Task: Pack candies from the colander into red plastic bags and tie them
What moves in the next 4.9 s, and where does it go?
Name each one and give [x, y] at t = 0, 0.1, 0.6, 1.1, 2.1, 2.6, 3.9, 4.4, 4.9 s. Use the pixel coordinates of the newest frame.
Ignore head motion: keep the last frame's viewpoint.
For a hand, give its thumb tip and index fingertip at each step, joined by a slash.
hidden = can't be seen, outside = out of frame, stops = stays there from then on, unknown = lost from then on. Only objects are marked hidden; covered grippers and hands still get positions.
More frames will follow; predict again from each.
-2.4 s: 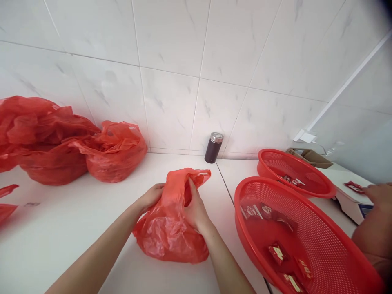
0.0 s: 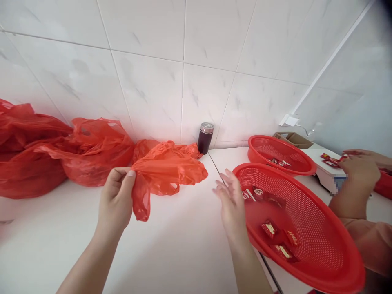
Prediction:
red plastic bag: [164, 171] [167, 180] [171, 218] [184, 199] [206, 222] [176, 239] [198, 243] [190, 237] [197, 243]
red candy packet with white ends: [247, 195] [247, 195] [247, 195] [247, 195] [247, 195] [247, 195] [245, 186] [206, 246] [206, 246]
left hand: [136, 172]/[136, 179] [153, 176]/[147, 186] [160, 181]/[153, 197] [156, 206]/[138, 207] [161, 208]/[168, 193] [131, 195]/[140, 183] [161, 231]/[167, 200] [165, 236]/[169, 202] [165, 246]/[176, 214]
right hand: [221, 185]/[225, 171] [213, 190]/[215, 175] [184, 212]/[190, 218] [213, 203]/[212, 204] [242, 215]/[230, 205] [216, 267]/[196, 248] [245, 194]/[241, 185] [208, 213]/[202, 202] [258, 201]/[253, 189]

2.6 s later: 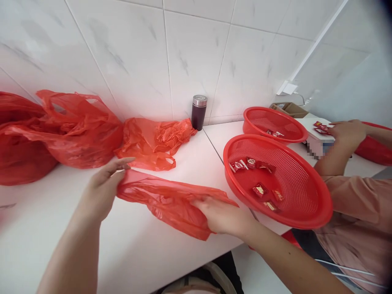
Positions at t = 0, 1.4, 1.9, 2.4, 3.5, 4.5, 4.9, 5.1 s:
red plastic bag: [175, 204] [195, 205] [187, 201] [194, 205] [181, 204] [190, 201] stops
red candy packet with white ends: [238, 165] [237, 156] [201, 206] stops
dark red candy packet with white logo: [251, 163] [251, 163] [251, 163] [250, 163] [184, 200] [180, 195] stops
red and gold candy packet: [260, 190] [260, 190] [260, 190] [260, 190] [260, 190] [254, 184] [252, 182] [248, 168]
left hand: [124, 170]/[133, 160] [160, 199]/[163, 173] [164, 203]/[165, 175] [165, 211]/[172, 184] [166, 199]/[166, 175] [167, 205]/[168, 177] stops
right hand: [212, 222]/[194, 210] [238, 163]/[234, 155] [202, 180]/[196, 171] [250, 169]/[246, 159] [195, 203]/[181, 192] [213, 173]/[201, 174] [252, 188]/[247, 180] [246, 174]/[243, 171]

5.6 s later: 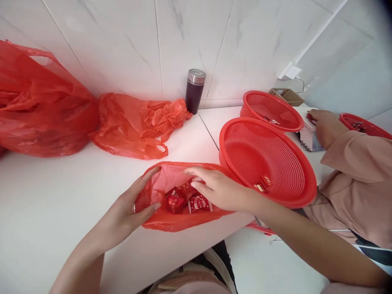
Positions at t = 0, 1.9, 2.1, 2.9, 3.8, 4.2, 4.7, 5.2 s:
red plastic bag: [181, 197] hidden [188, 197] [181, 197] [182, 200] [184, 211] [179, 171] [172, 175]
red and gold candy packet: [259, 188] hidden [253, 180] [193, 181] [187, 191] [187, 191] hidden hidden

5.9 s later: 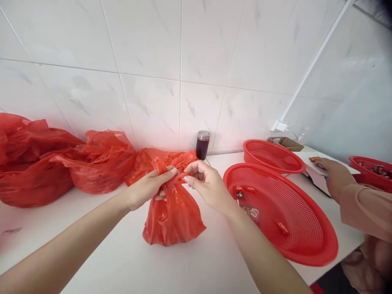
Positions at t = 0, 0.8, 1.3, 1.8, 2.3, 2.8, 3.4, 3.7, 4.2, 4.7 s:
red plastic bag: [173, 211] [178, 222] [174, 218] [179, 217] [178, 215] [178, 217] [179, 218] [173, 221] [180, 230] [31, 258]
left hand: [180, 169]/[175, 183] [170, 191]/[181, 185] [147, 205]/[155, 204] [167, 199]/[165, 206] [164, 201]/[165, 205] [173, 197]/[175, 198] [168, 204]/[172, 204] [150, 206]/[144, 218] [172, 225]/[173, 221] [36, 241]/[21, 240]
right hand: [183, 178]/[183, 173] [177, 194]/[173, 197] [186, 207]/[196, 206] [200, 213]/[201, 208] [199, 214]/[196, 210] [187, 207]/[193, 204] [186, 208]/[192, 211] [197, 216]/[199, 226] [203, 218]/[199, 216] [198, 219]/[198, 215]

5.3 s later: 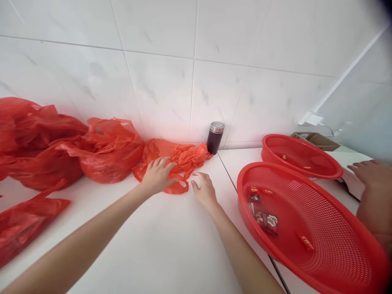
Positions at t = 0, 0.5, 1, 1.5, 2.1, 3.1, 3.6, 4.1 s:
red plastic bag: [156, 157] [159, 156] [157, 160] [163, 162] stops
torn red plastic bag: [187, 158] [205, 148] [199, 177] [234, 209] [210, 209] [206, 236] [213, 231] [196, 235]
left hand: [176, 178]/[175, 164] [181, 174]/[178, 167] [200, 180]/[199, 163] [159, 145]/[137, 122] [171, 168]/[172, 174] [178, 192]/[176, 185] [194, 224]/[193, 226] [173, 223]/[180, 205]
right hand: [193, 182]/[192, 175] [212, 156]/[213, 147] [211, 177]/[215, 172] [259, 183]/[262, 177] [245, 208]/[247, 193] [248, 202]/[238, 207] [248, 206]/[238, 207] [194, 226]/[191, 221]

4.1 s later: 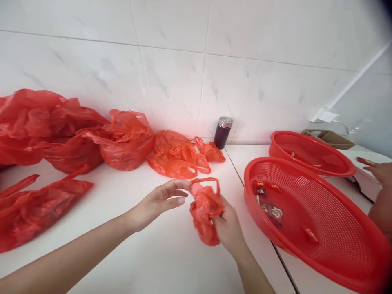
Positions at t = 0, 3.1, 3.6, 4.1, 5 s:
torn red plastic bag: [206, 212] outside outside outside hidden
right hand: [204, 206]/[201, 203] outside outside outside/[125, 288] [211, 167]/[210, 158]

